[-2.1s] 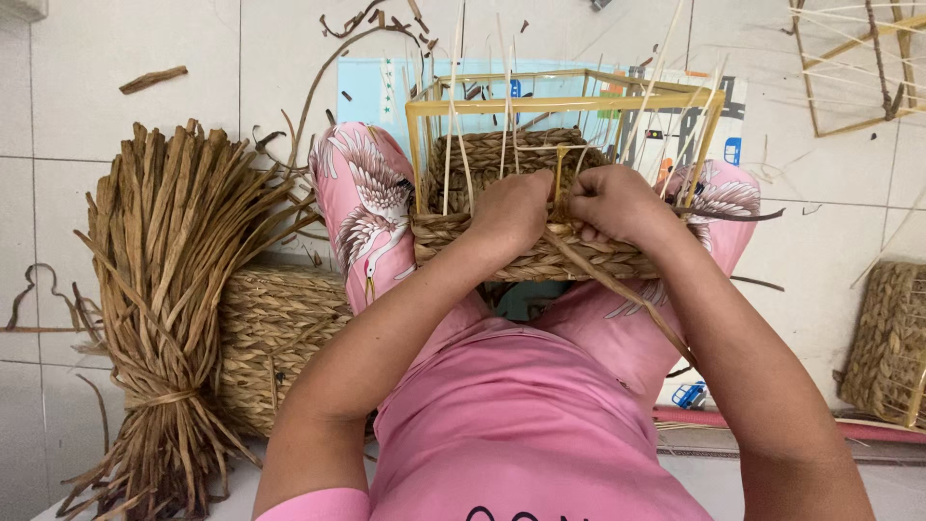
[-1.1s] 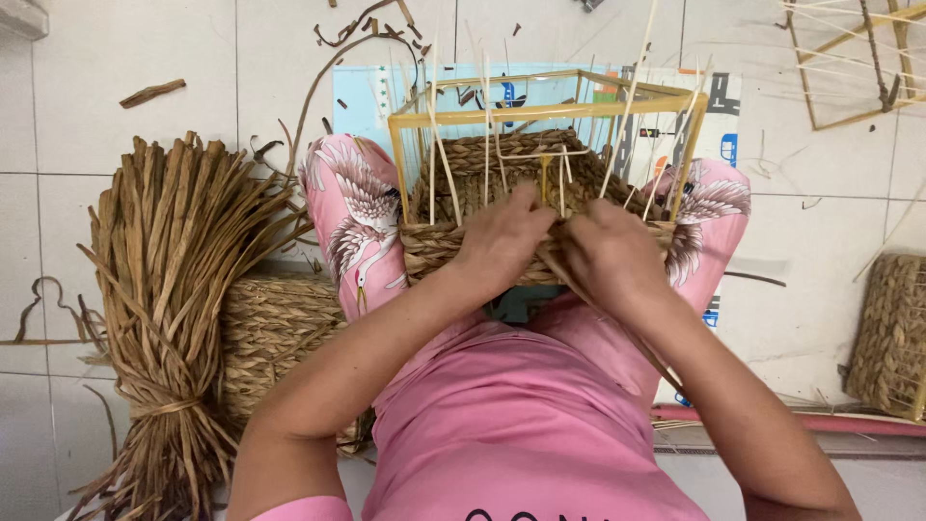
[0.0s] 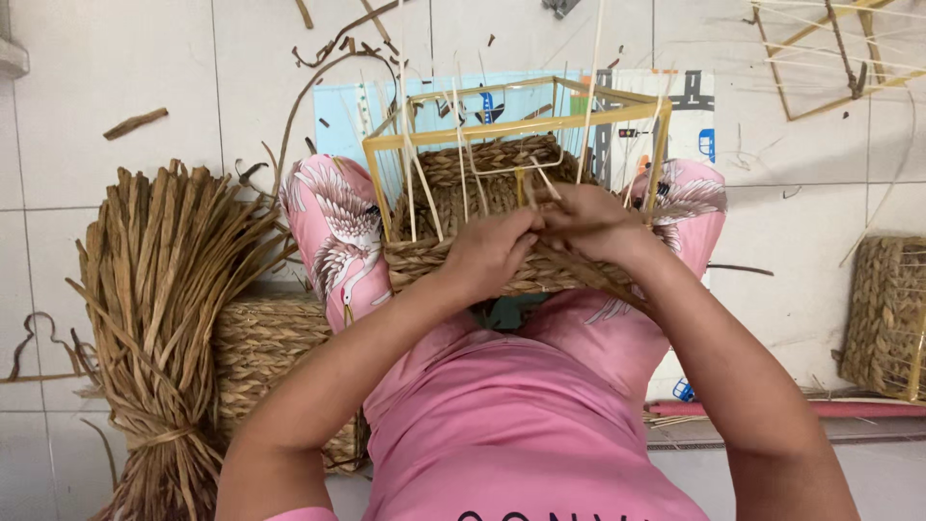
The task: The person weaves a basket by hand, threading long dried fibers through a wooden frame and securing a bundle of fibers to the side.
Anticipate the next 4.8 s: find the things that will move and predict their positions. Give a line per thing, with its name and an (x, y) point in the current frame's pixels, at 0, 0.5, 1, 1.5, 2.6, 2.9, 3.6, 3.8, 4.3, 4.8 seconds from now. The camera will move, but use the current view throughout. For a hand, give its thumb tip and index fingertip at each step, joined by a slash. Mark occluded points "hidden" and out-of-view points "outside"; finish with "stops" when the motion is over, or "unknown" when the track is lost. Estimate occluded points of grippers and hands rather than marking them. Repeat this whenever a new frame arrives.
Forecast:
partly woven basket with yellow frame: (515, 191) (515, 185) (507, 189) (504, 191) (500, 187) (501, 187) (495, 191) stops
long dried fiber strand: (596, 275) (595, 310) (590, 306) (751, 243) (683, 179) (630, 223) (614, 236) (635, 243) (661, 176) (643, 232)
left hand: (535, 237)/(534, 229) (540, 220)/(540, 219) (542, 213)/(546, 199) (563, 225)/(561, 216) (550, 222)/(547, 228) (554, 223)/(561, 218) (571, 230)/(578, 217) (571, 238)/(576, 228) (573, 224)/(568, 222) (575, 220)/(576, 203)
right hand: (552, 224)/(546, 206) (570, 248)/(568, 210) (591, 263)/(600, 245) (625, 208)/(626, 193) (615, 197)/(594, 225) (618, 232)/(617, 206) (608, 268)/(617, 250) (628, 232)/(633, 212) (618, 240)/(623, 230) (617, 228)/(597, 231)

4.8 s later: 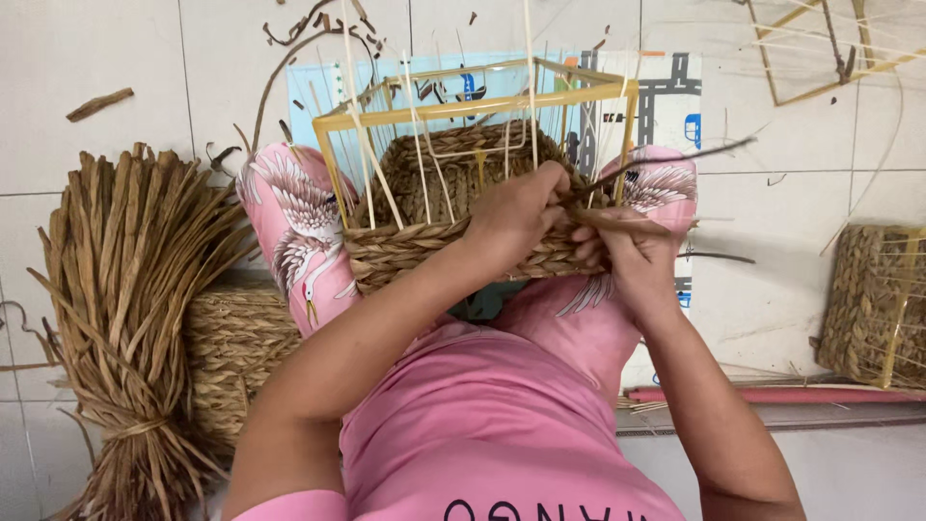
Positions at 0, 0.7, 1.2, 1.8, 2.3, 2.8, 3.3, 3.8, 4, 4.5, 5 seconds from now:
partly woven basket with yellow frame: (475, 177) (473, 179) (471, 175) (474, 185) (477, 184) (473, 179) (473, 180) (473, 185) (471, 187) (480, 205) (480, 205)
long dried fiber strand: (629, 224) (685, 238) (704, 233) (640, 163) (719, 200) (639, 239) (640, 184) (642, 158) (621, 108) (655, 158) (689, 217)
left hand: (561, 213)/(561, 195) (561, 207)/(555, 212) (577, 219)/(586, 205) (582, 219)/(579, 215) (589, 199)/(590, 189) (592, 204)/(588, 202) (603, 211)/(602, 197) (599, 207)/(604, 192) (597, 205)/(599, 198) (492, 202)/(500, 178) (130, 353)/(126, 355)
right hand: (604, 220)/(584, 224) (596, 223)/(599, 213) (615, 218)/(623, 214) (619, 183)/(608, 178) (705, 218)/(721, 168) (637, 216)/(655, 220) (634, 200)/(646, 185) (636, 184)/(635, 179) (613, 172)/(628, 156) (684, 204)/(691, 193) (701, 178)/(688, 180)

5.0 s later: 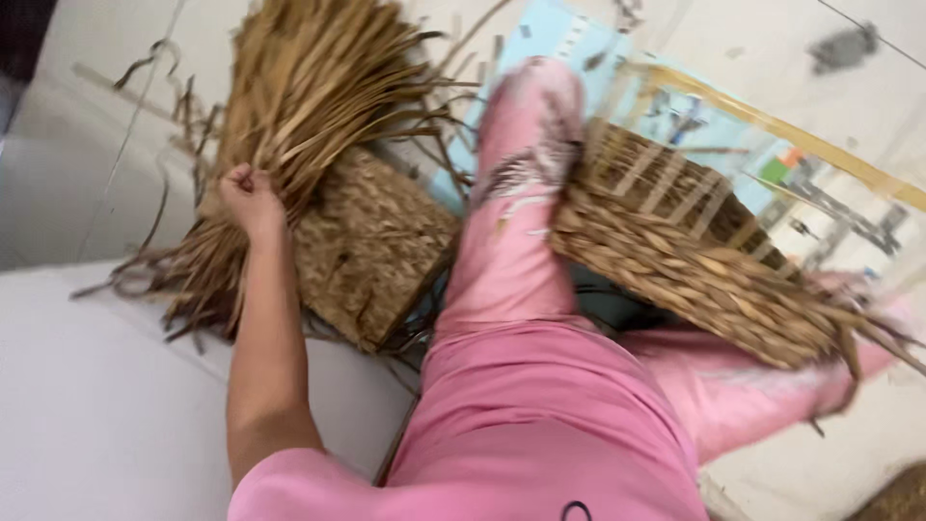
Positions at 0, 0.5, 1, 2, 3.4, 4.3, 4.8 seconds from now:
partly woven basket with yellow frame: (716, 232) (681, 224) (651, 223) (674, 228) (710, 241) stops
tied bundle of dried fibers: (282, 137) (282, 137) (282, 137) (250, 136) (340, 163) (422, 20) outside
finished woven rectangular basket: (369, 246) (369, 246) (342, 249) (317, 205) stops
left hand: (253, 166)/(247, 165) (290, 258)/(201, 216) (442, 245)/(444, 207) (247, 155)/(231, 191) (343, 230)/(329, 207) (404, 170)/(343, 81) outside
right hand: (869, 303)/(853, 298) (840, 295)/(816, 269) (663, 300)/(671, 278) (589, 285)/(588, 257) (408, 300)/(395, 284) (468, 54)/(464, 3) outside

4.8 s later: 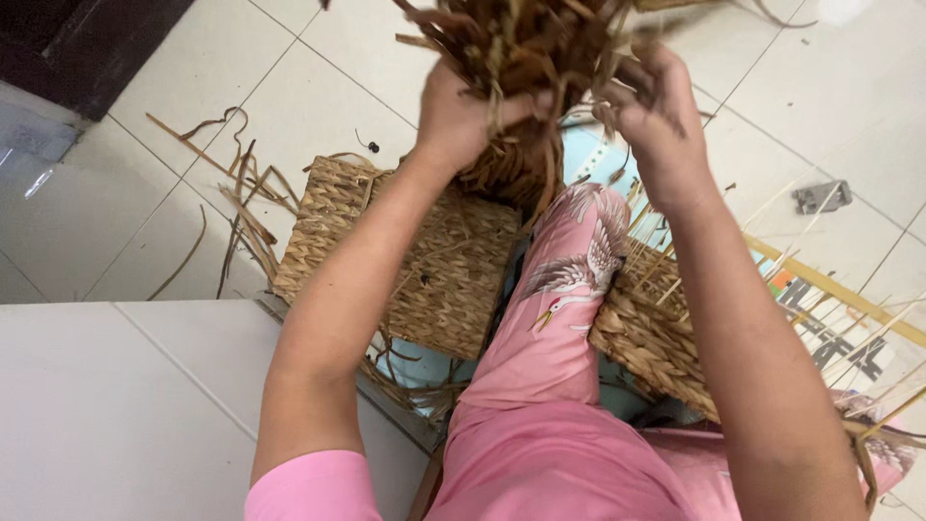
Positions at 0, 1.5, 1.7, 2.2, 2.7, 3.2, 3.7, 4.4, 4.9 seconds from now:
tied bundle of dried fibers: (521, 72) (667, 258) (675, 261) (682, 266) (683, 271) (681, 266) (682, 266) (689, 272) (686, 275)
left hand: (554, 112)/(536, 76) (702, 309)/(678, 246) (704, 303)/(670, 241) (697, 306)/(701, 258) (716, 285)/(730, 278) (712, 275)/(724, 264) (711, 281)/(718, 271) (715, 288)/(726, 283) (712, 284)/(724, 276)
right hand: (602, 118)/(613, 53) (832, 267)/(790, 246) (764, 326)/(737, 324) (715, 297)/(741, 289) (710, 302)/(732, 297) (694, 309)/(714, 307) (727, 327)/(736, 319) (716, 305)/(736, 302) (714, 306)/(732, 303)

